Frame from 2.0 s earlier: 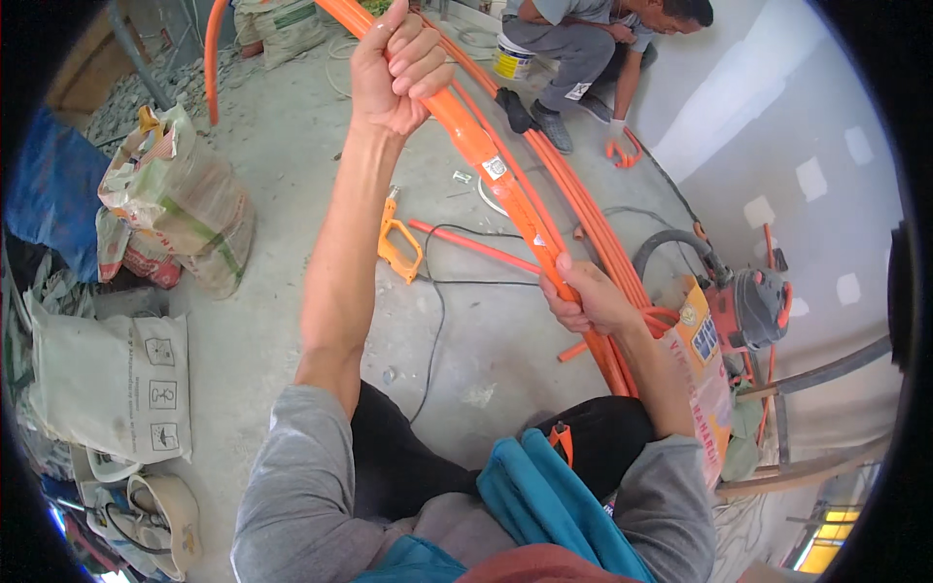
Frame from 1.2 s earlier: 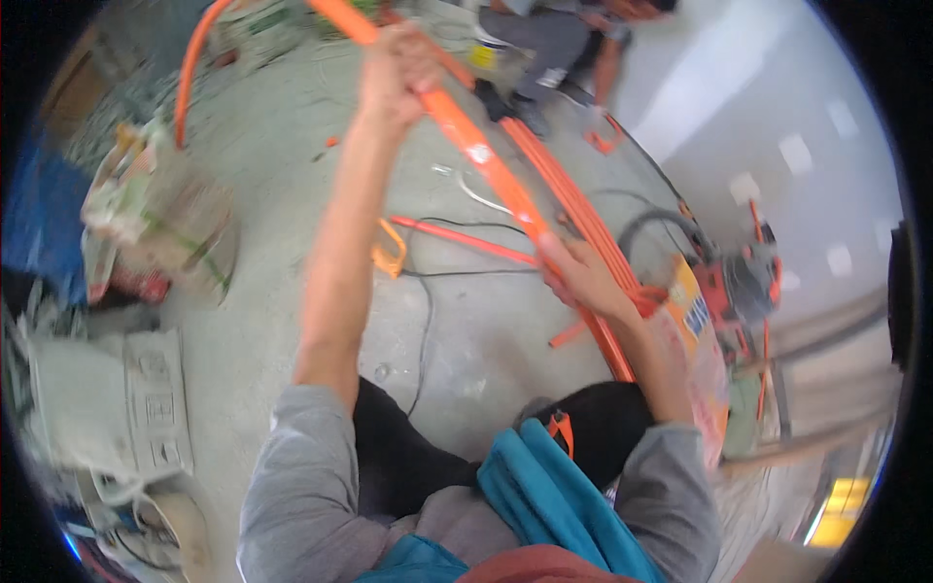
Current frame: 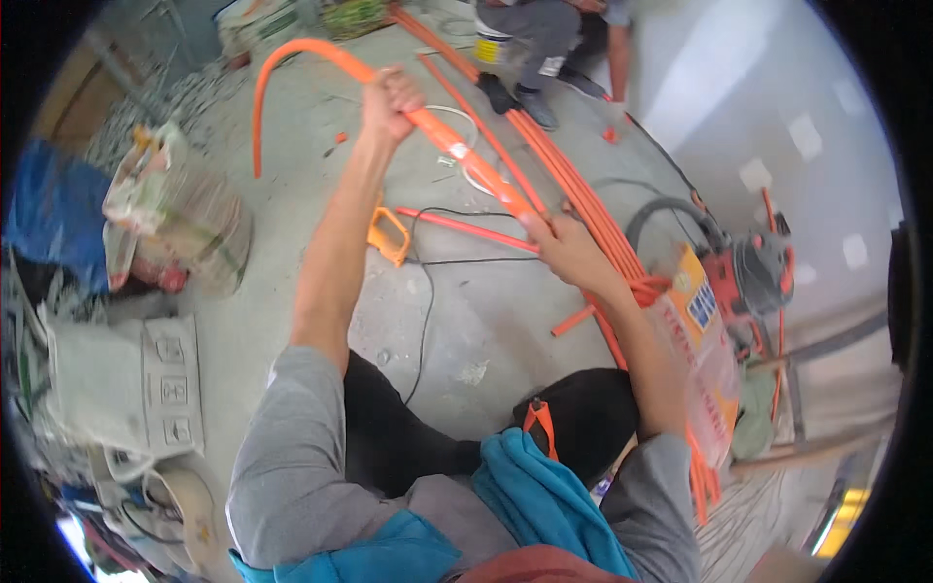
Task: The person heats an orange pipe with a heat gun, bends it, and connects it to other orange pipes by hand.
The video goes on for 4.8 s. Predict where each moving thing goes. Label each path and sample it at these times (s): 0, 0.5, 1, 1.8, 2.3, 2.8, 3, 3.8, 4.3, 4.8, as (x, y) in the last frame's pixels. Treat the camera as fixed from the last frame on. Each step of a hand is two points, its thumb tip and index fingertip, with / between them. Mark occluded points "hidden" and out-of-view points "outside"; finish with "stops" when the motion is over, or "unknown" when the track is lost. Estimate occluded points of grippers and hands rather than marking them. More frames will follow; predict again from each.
bent orange pipe: (303, 45) (285, 52) (281, 34) (279, 35) (273, 71) (285, 80) (291, 79) (304, 72) (313, 52) (322, 50)
straight orange pipe: (601, 313) (582, 302) (578, 314) (566, 305) (589, 251) (619, 304) (626, 316) (520, 339) (606, 296) (609, 286)
left hand: (393, 65)/(380, 85) (392, 73)/(375, 98) (391, 58)/(375, 82) (384, 56)/(365, 81) (350, 76)/(339, 94) (353, 81)/(342, 101) (357, 82)/(345, 102) (368, 76)/(354, 97) (399, 64)/(382, 86) (419, 58)/(406, 76)
right hand: (521, 217)/(536, 240) (519, 225)/(535, 255) (505, 231)/(518, 257) (519, 225)/(512, 261) (585, 254)/(602, 242) unknown

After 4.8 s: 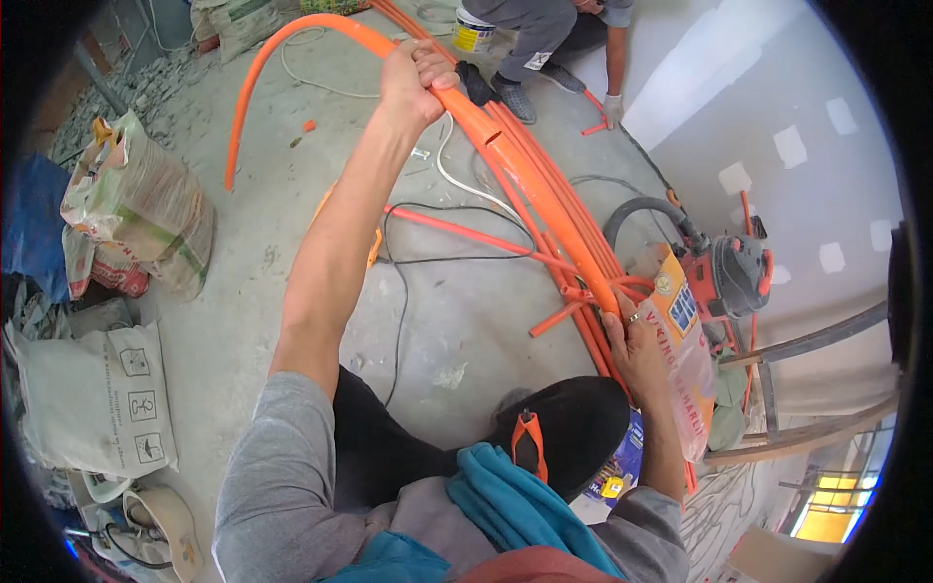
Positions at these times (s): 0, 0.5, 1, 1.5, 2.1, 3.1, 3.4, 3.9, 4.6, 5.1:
bent orange pipe: (321, 20) (319, 13) (305, 12) outside outside outside outside outside (457, 9) (408, 10)
straight orange pipe: (606, 299) (610, 299) (615, 293) (617, 291) (583, 301) (570, 311) (580, 316) (578, 304) (583, 322) (567, 328)
left hand: (428, 41)/(412, 58) (431, 43)/(419, 58) (425, 41)/(405, 59) (431, 31)/(407, 53) (433, 24)/(410, 49) (449, 32)/(430, 57) (463, 20)/(445, 53) (475, 30)/(450, 56) (540, 104)/(533, 123) (438, 30)/(452, 63)
right hand: (613, 317)/(614, 296) (612, 318)/(619, 287) (609, 309)/(625, 272) (618, 302)/(628, 269) (591, 299)/(563, 305) (577, 298)/(547, 317) (591, 311)/(566, 334) (574, 303)/(571, 302) (586, 315)/(570, 328) (580, 313)/(556, 341)

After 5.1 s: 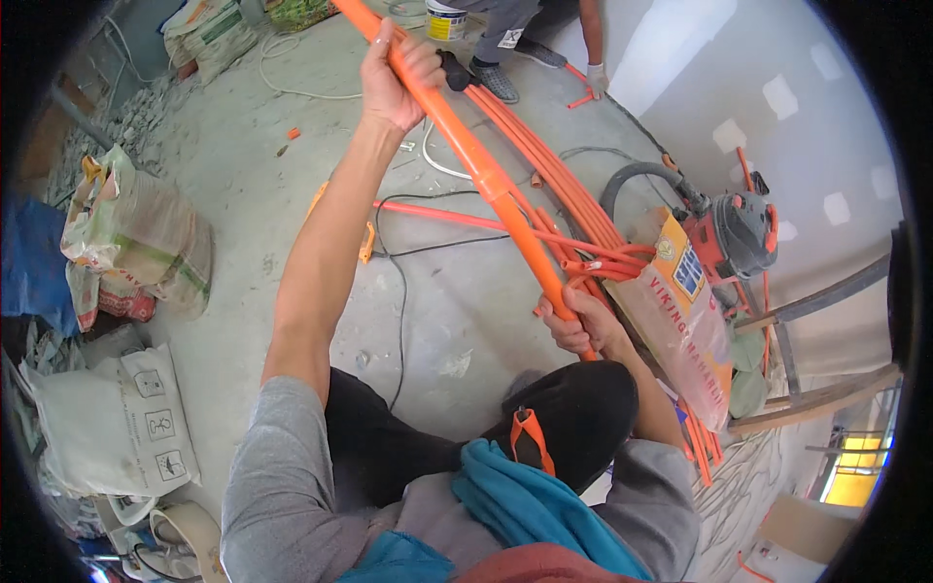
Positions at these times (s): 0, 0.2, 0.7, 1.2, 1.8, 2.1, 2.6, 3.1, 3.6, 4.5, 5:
bent orange pipe: (350, 7) outside (241, 22) (195, 43) (214, 48) (195, 44) (180, 9) (196, 18) (212, 21) (244, 80) hidden
straight orange pipe: (560, 300) (554, 296) (526, 270) (506, 228) (502, 232) (501, 232) (497, 236) (505, 247) (517, 237) (531, 229) (562, 242)
left hand: (383, 20)/(401, 49) (390, 36)/(373, 72) (348, 74)/(338, 90) (249, 39)/(255, 65) (281, 50)/(269, 78) (271, 60)/(258, 84) (227, 20)/(227, 55) (280, 16)/(269, 59) (323, 25)/(306, 55) (343, 72)/(334, 86) unknown
right hand: (572, 283)/(551, 315) (556, 277)/(544, 308) (513, 267)/(525, 283) (507, 225)/(523, 256) (490, 236)/(502, 254) (486, 233)/(501, 228) (499, 243)/(519, 274) (501, 239)/(512, 277) (502, 237)/(518, 261) (530, 243)/(524, 206) (559, 265)/(547, 248)

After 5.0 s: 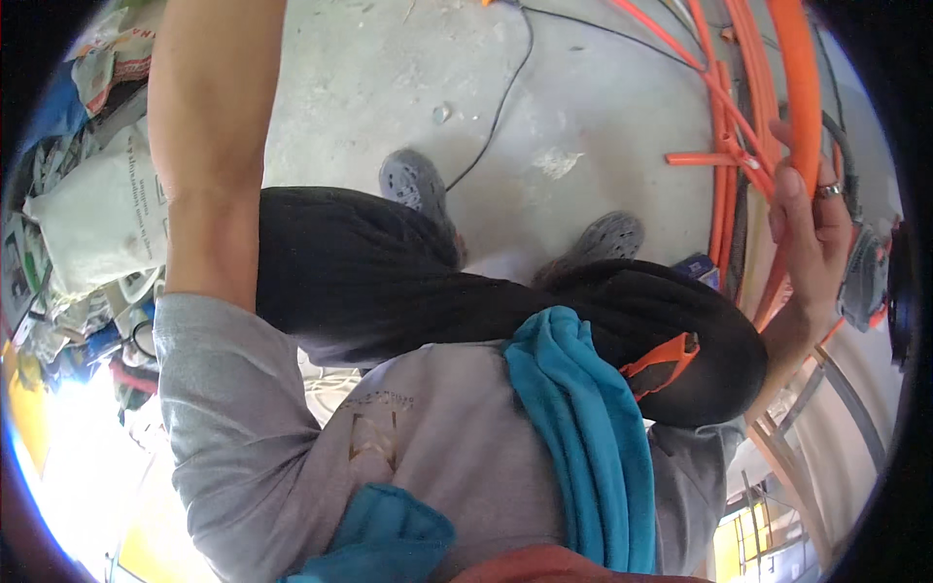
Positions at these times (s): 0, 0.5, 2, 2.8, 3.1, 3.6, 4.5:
straight orange pipe: (805, 146) (778, 148) (810, 178) (791, 169) (728, 150) (691, 191) (794, 204)
right hand: (789, 167)/(777, 130) (771, 157)/(747, 149) (818, 157)/(789, 166) (816, 120)/(778, 157) (736, 89)/(717, 140) (661, 76)/(639, 109) (745, 19)/(745, 85)

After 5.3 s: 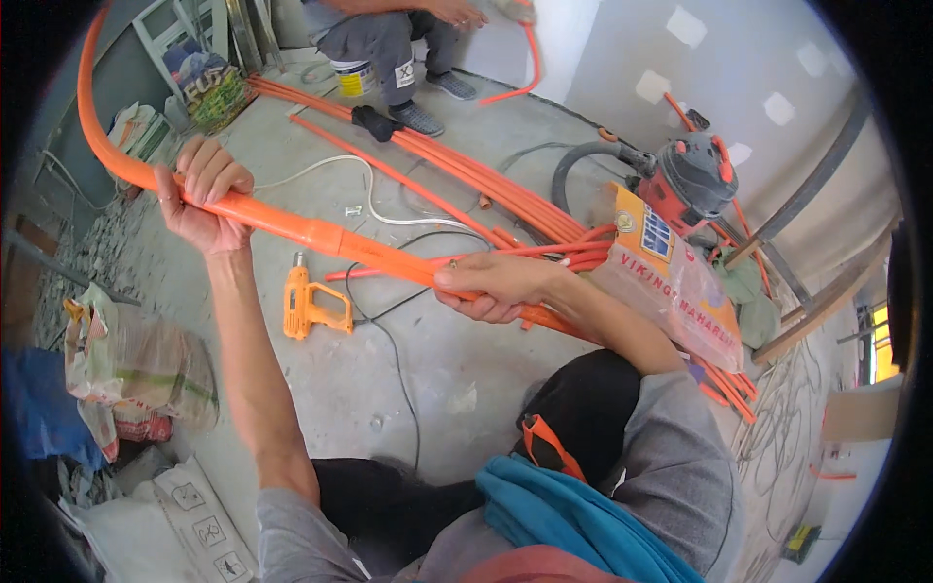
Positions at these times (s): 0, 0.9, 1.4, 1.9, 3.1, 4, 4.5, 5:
bent orange pipe: (96, 138) (111, 179) (108, 170) (125, 163) (138, 124) (161, 179) (131, 193) (187, 143)
straight orange pipe: (532, 312) (464, 250) (459, 255) (465, 244) (497, 233) (499, 239) (505, 255) (527, 249)
left hand: (171, 149)/(182, 187) (189, 146)/(189, 185) (183, 138)/(192, 183) (216, 122)/(216, 158) (207, 109)/(229, 125) (247, 127)/(247, 157) (233, 115)/(234, 157) (277, 99)/(271, 133)
right hand: (436, 273)/(465, 303) (440, 261)/(458, 243) (435, 264)/(448, 252) (439, 250)/(462, 235) (472, 238)/(468, 230) (480, 248)/(498, 226) (486, 255)/(504, 271) (505, 253)/(522, 246)

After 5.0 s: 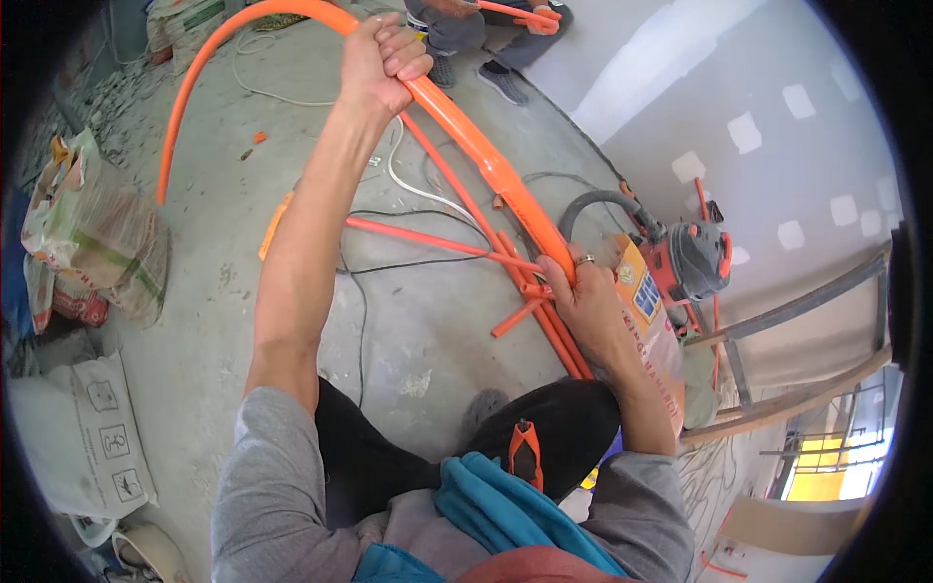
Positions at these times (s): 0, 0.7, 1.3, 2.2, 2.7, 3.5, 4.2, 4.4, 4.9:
bent orange pipe: (283, 6) (284, 3) (291, 3) (269, 27) (294, 21) stops
straight orange pipe: (563, 265) (568, 272) (559, 270) (589, 291) (572, 287) (563, 280) (559, 276) (560, 278) (550, 274)
left hand: (396, 14)/(375, 41) (399, 13)/(374, 42) (397, 13)/(374, 44) (346, 15)/(327, 49) (385, 24)/(363, 54) stops
right hand: (545, 261)/(556, 260) (552, 268)/(569, 274) (542, 264)/(554, 263) (576, 295)/(585, 287) (554, 285)/(569, 280) (549, 280)/(562, 265) (542, 277)/(565, 276) (541, 278)/(557, 275) (527, 271)/(537, 259)

